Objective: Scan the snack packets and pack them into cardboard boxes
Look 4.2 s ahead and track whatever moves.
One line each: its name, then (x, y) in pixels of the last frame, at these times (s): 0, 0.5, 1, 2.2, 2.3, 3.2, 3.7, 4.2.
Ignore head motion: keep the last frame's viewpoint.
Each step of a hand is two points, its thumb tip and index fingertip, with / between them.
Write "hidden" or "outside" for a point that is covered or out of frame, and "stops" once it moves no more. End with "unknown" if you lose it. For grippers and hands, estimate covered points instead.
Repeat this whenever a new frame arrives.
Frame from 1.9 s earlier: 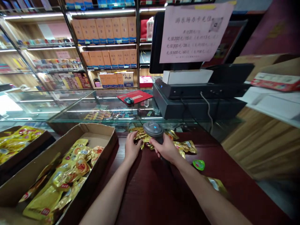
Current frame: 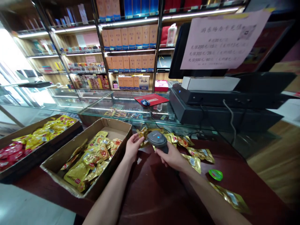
gray handheld barcode scanner: (158, 140) (162, 137) (171, 132) (158, 145) (158, 146) (160, 140) (176, 131) (179, 130)
small gold snack packet: (142, 134) (99, 121) hidden hidden hidden hidden hidden hidden
flat yellow snack packet with red logo: hidden hidden hidden (141, 134) (140, 134) (102, 118) (99, 139) (99, 139)
left hand: (145, 136)/(141, 134) (101, 128)/(95, 124) (140, 133)/(137, 130) (143, 134)/(141, 134) (143, 134)/(141, 134) (97, 127)/(94, 122) (142, 138)/(144, 134) (162, 144)/(156, 139)
right hand: (155, 150)/(157, 147) (157, 147)/(161, 146) (166, 140)/(169, 141) (160, 155)/(158, 150) (160, 156)/(157, 149) (157, 151)/(161, 148) (172, 141)/(177, 140) (176, 139)/(179, 139)

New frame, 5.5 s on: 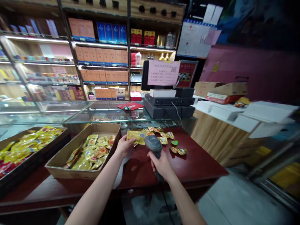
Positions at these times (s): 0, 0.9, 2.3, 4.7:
gray handheld barcode scanner: (154, 146) (159, 148) hidden (151, 164)
gold snack packet with orange picture: (140, 142) (140, 142) (144, 150) hidden
gold foil snack packet: (163, 141) (163, 141) (163, 141) (145, 148)
left hand: (138, 138)/(134, 135) (130, 138)/(130, 134) (141, 149)/(140, 149) (148, 155)/(142, 149)

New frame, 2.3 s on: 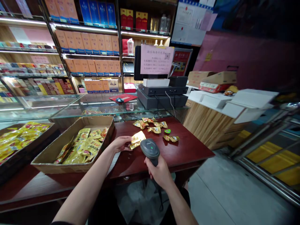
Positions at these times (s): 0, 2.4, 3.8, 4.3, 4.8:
gray handheld barcode scanner: hidden (144, 152) (167, 149) (190, 155) (157, 153)
gold foil snack packet: (154, 130) (138, 138) hidden hidden hidden
gold snack packet with barcode label: (171, 138) (171, 138) (171, 138) (171, 138) (140, 141)
left hand: (135, 139)/(134, 139) (141, 144)/(136, 140) (150, 138)/(149, 133) (169, 141)/(166, 137) (144, 145)/(141, 143)

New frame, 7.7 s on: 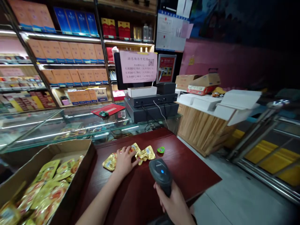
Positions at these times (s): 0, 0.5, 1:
yellow-gold snack packet: (111, 162) (68, 216) outside
crinkled gold snack packet: (135, 151) (123, 165) (123, 165)
left hand: (139, 159)/(137, 152) (116, 173)/(118, 162) (105, 179)/(105, 176)

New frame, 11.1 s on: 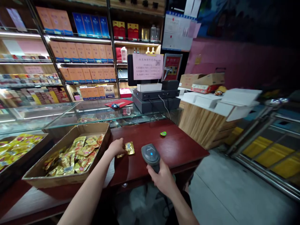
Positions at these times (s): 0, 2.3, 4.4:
gray handheld barcode scanner: (151, 156) hidden (187, 135)
open cardboard box of gold snack packets: (70, 156) (70, 156) (127, 140)
left hand: (124, 152)/(123, 146) (193, 137)/(186, 132) unknown

